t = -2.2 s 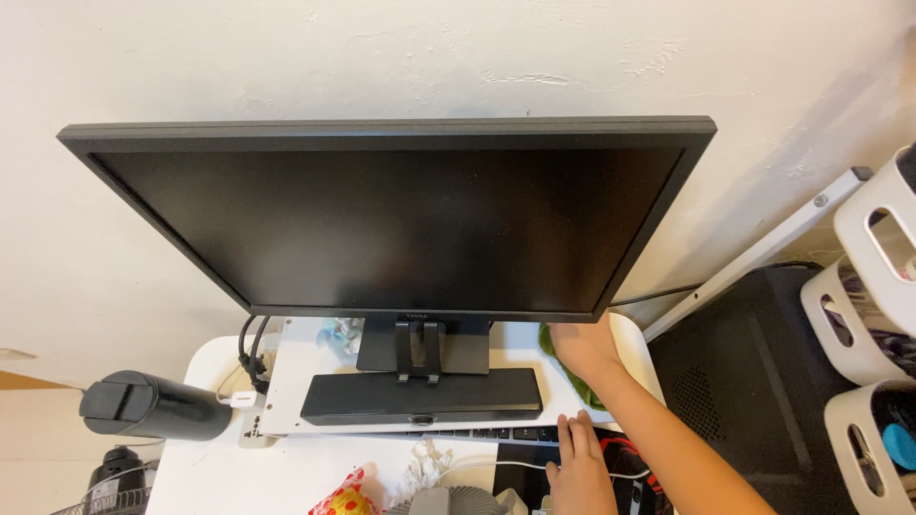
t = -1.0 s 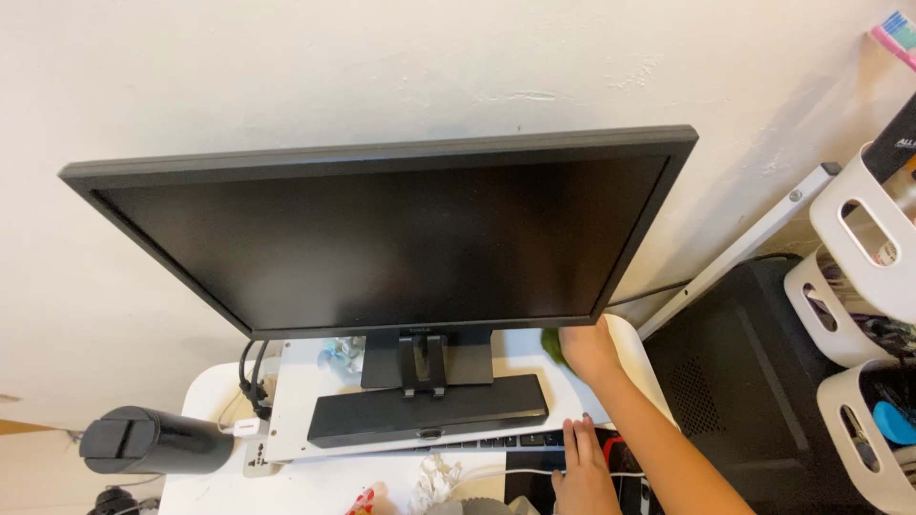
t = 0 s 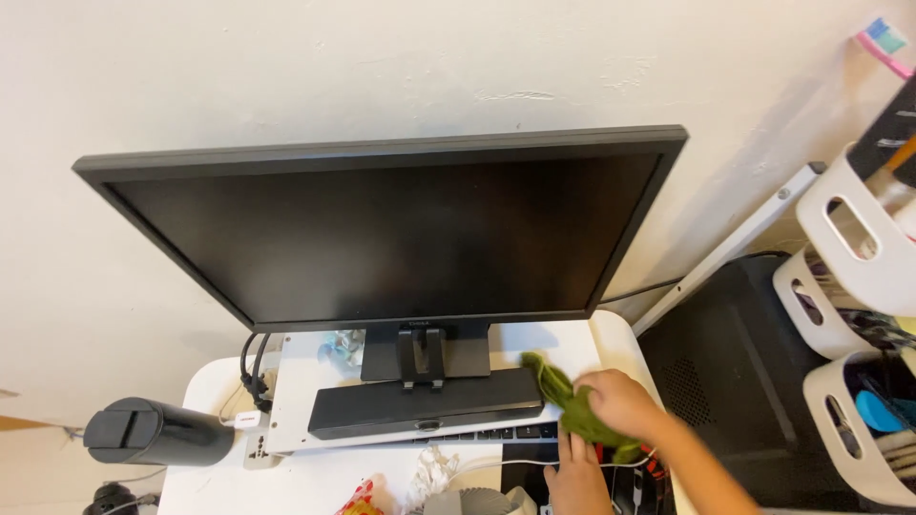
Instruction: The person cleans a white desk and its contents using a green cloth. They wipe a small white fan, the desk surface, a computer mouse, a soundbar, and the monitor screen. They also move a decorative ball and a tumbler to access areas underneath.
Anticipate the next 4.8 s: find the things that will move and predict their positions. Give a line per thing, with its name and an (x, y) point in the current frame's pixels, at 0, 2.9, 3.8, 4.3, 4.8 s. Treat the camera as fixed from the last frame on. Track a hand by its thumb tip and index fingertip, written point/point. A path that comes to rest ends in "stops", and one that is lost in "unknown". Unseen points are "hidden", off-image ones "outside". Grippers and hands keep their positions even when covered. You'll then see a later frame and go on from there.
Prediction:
green cloth: (575, 406) (723, 433) outside (688, 483) (685, 458)
small white desk fan: (479, 504) (610, 495) (714, 373) (740, 345) (694, 358)
left hand: (590, 461)/(581, 432) (596, 494)/(577, 472) (705, 346)/(743, 333) (729, 324)/(767, 292) (705, 318)/(734, 320)
right hand: (593, 391)/(576, 407) (750, 433)/(724, 386) outside (694, 467)/(683, 458) (722, 422)/(740, 410)

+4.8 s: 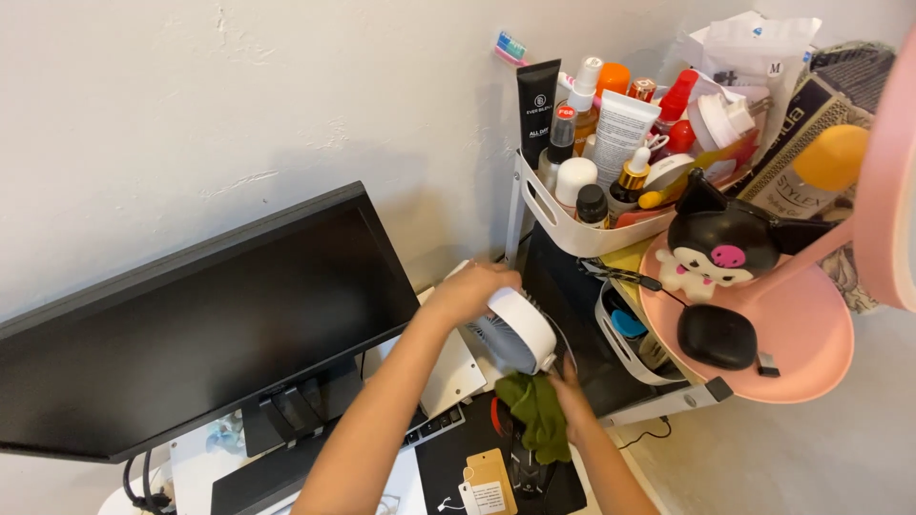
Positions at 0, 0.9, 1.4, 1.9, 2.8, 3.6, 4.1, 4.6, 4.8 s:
green cloth: (535, 412) (567, 498) outside (532, 481) (503, 408) outside outside outside outside
black computer mouse: (530, 465) (530, 465) (541, 446) (499, 468) (527, 448) (529, 456) (518, 436) (534, 431) (537, 435)
left hand: (495, 303)/(514, 298) (502, 355)/(508, 323) (566, 479)/(504, 434) (496, 463)/(484, 451) (535, 456)/(508, 440) (535, 453)/(530, 461) (531, 452)/(494, 447) (561, 444)/(514, 450) (551, 438)/(521, 448)
right hand: (551, 372)/(570, 353) (566, 455)/(559, 452) (604, 484)/(593, 487) (527, 479)/(523, 444) (527, 439)/(505, 413) outside (583, 502)/(576, 514) (588, 488)/(584, 509) (580, 504)/outside

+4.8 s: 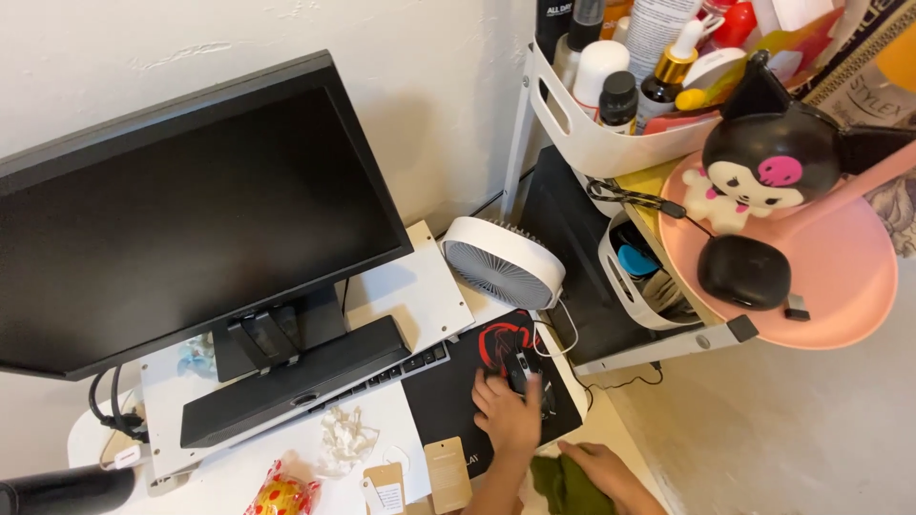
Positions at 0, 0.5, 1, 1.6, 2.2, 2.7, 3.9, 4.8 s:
green cloth: (568, 485) (578, 471) (562, 468) (569, 418) (531, 348) hidden (511, 410) (490, 413)
black computer mouse: (521, 372) (523, 378) (523, 378) (486, 366) (458, 366) (450, 365) (449, 343) (456, 333)
black and red mouse pad: (479, 393) (479, 393) (485, 388) (476, 365) (464, 355) (464, 350) (472, 346) (479, 341)
left hand: (535, 377)/(504, 385) (546, 443)/(561, 386) (529, 438)/(541, 409) (486, 394)/(484, 396) (463, 407)/(474, 363) (458, 395)/(464, 362) (451, 364)/(463, 342) (463, 355)/(475, 337)
right hand: (560, 441)/(561, 457) (568, 418)/(570, 438) (555, 423)/(554, 422) (567, 422)/(582, 401) (485, 361)/(473, 350) unknown

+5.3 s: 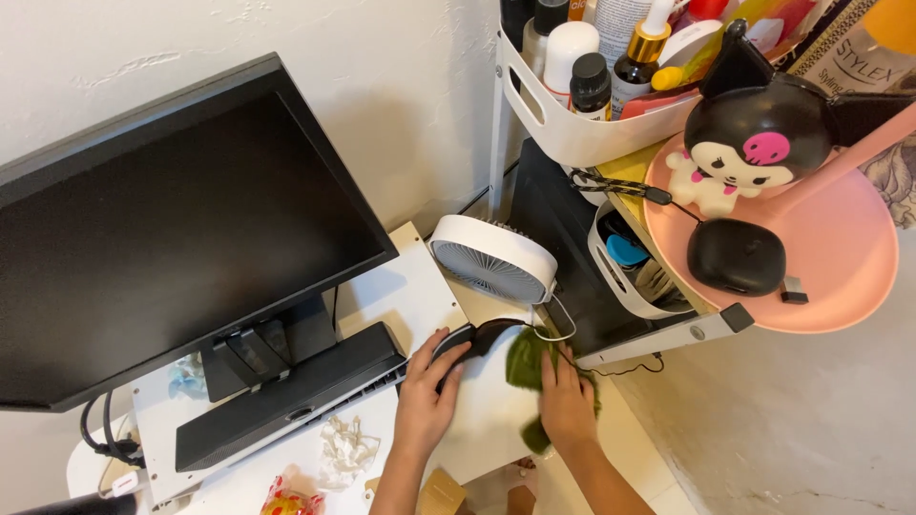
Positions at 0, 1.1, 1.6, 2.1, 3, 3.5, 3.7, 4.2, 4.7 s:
green cloth: (535, 375) (583, 503) (588, 471) (477, 378) (486, 382) stops
black computer mouse: (452, 346) (511, 399) (532, 396) stops
black and red mouse pad: (484, 339) (480, 399) stops
brown cardboard tags: (434, 494) (434, 494) (434, 494) (378, 509) outside outside outside (347, 459) outside
crumpled white tissue: (348, 449) (348, 449) (348, 449) (348, 449) (348, 449) (348, 449) (353, 450) (367, 452) outside
left hand: (456, 367)/(467, 345) (543, 432)/(535, 400) (484, 490)/(440, 461) outside/(366, 504) outside outside/(320, 496) (316, 511)/(333, 490) (348, 472)/(340, 452) outside/(333, 504)
right hand: (547, 395)/(543, 355) (619, 504)/(591, 505) (619, 475)/(590, 455) (460, 428)/(460, 374) (390, 470)/(383, 460) (353, 499)/(355, 496) (460, 453)/(464, 444) (600, 322)/(593, 315) (625, 284)/(626, 279)

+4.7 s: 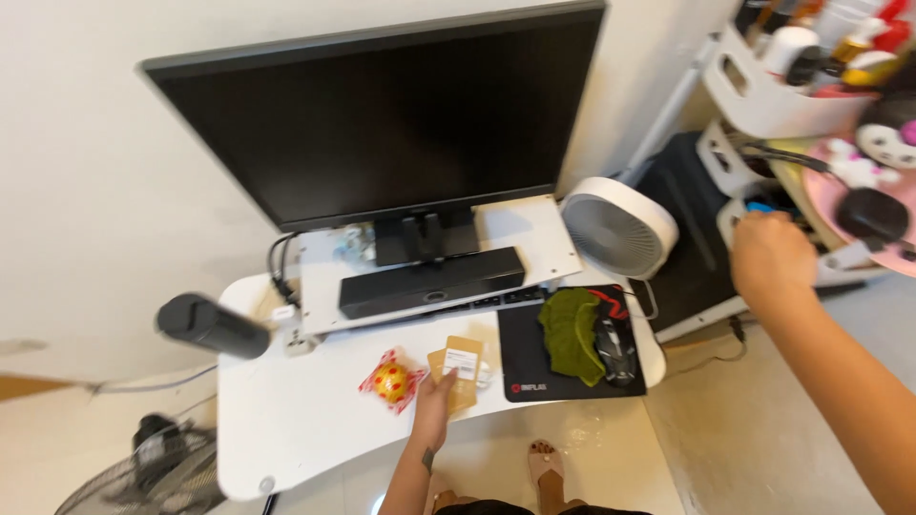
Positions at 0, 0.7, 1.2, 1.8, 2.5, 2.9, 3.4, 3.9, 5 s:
brown cardboard tags: (457, 370) (475, 393) (492, 493) (461, 467) (539, 360) (523, 357) (477, 423) (456, 438) hidden
beige and teal swing-lid trash bin: hidden hidden hidden (525, 382) (525, 382) (539, 351) (490, 390) (463, 429) (466, 435)
left hand: (454, 369)/(460, 361) (473, 402)/(461, 384) (490, 510)/(480, 496) (453, 489)/(436, 469) (467, 480)/(471, 459) (472, 479)/(472, 462) (474, 482)/(469, 469) (463, 487)/(453, 477) (463, 486)/(453, 476)
right hand: (760, 235)/(758, 236) (477, 393)/(467, 379) (490, 498)/(477, 480) (459, 479)/(449, 460) (540, 371)/(538, 357) (526, 367)/(523, 355) (487, 428)/(479, 417) (470, 444)/(458, 438) (486, 419)/(479, 414)

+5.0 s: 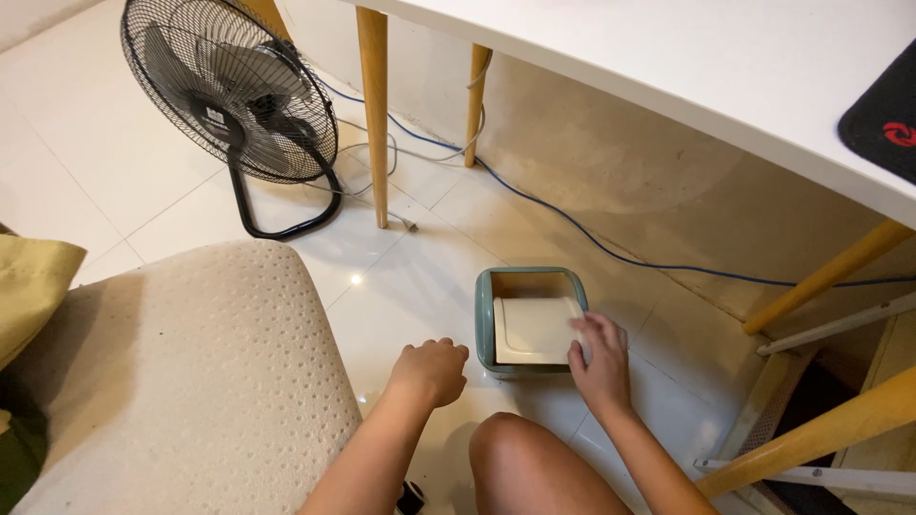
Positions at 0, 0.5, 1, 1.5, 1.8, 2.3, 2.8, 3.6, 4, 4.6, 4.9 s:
beige and teal swing-lid trash bin: (532, 322) (530, 317) (571, 324) (668, 321) (680, 307) (680, 307) hidden hidden hidden hidden hidden
left hand: (457, 381)/(458, 360) (447, 376)/(459, 360) (445, 376)/(450, 368) (434, 355)/(440, 346) (450, 354)/(450, 342) unknown
right hand: (578, 345)/(574, 326) (565, 346)/(590, 338) (569, 375)/(587, 373) (660, 368)/(660, 366) (490, 310)/(488, 305) unknown

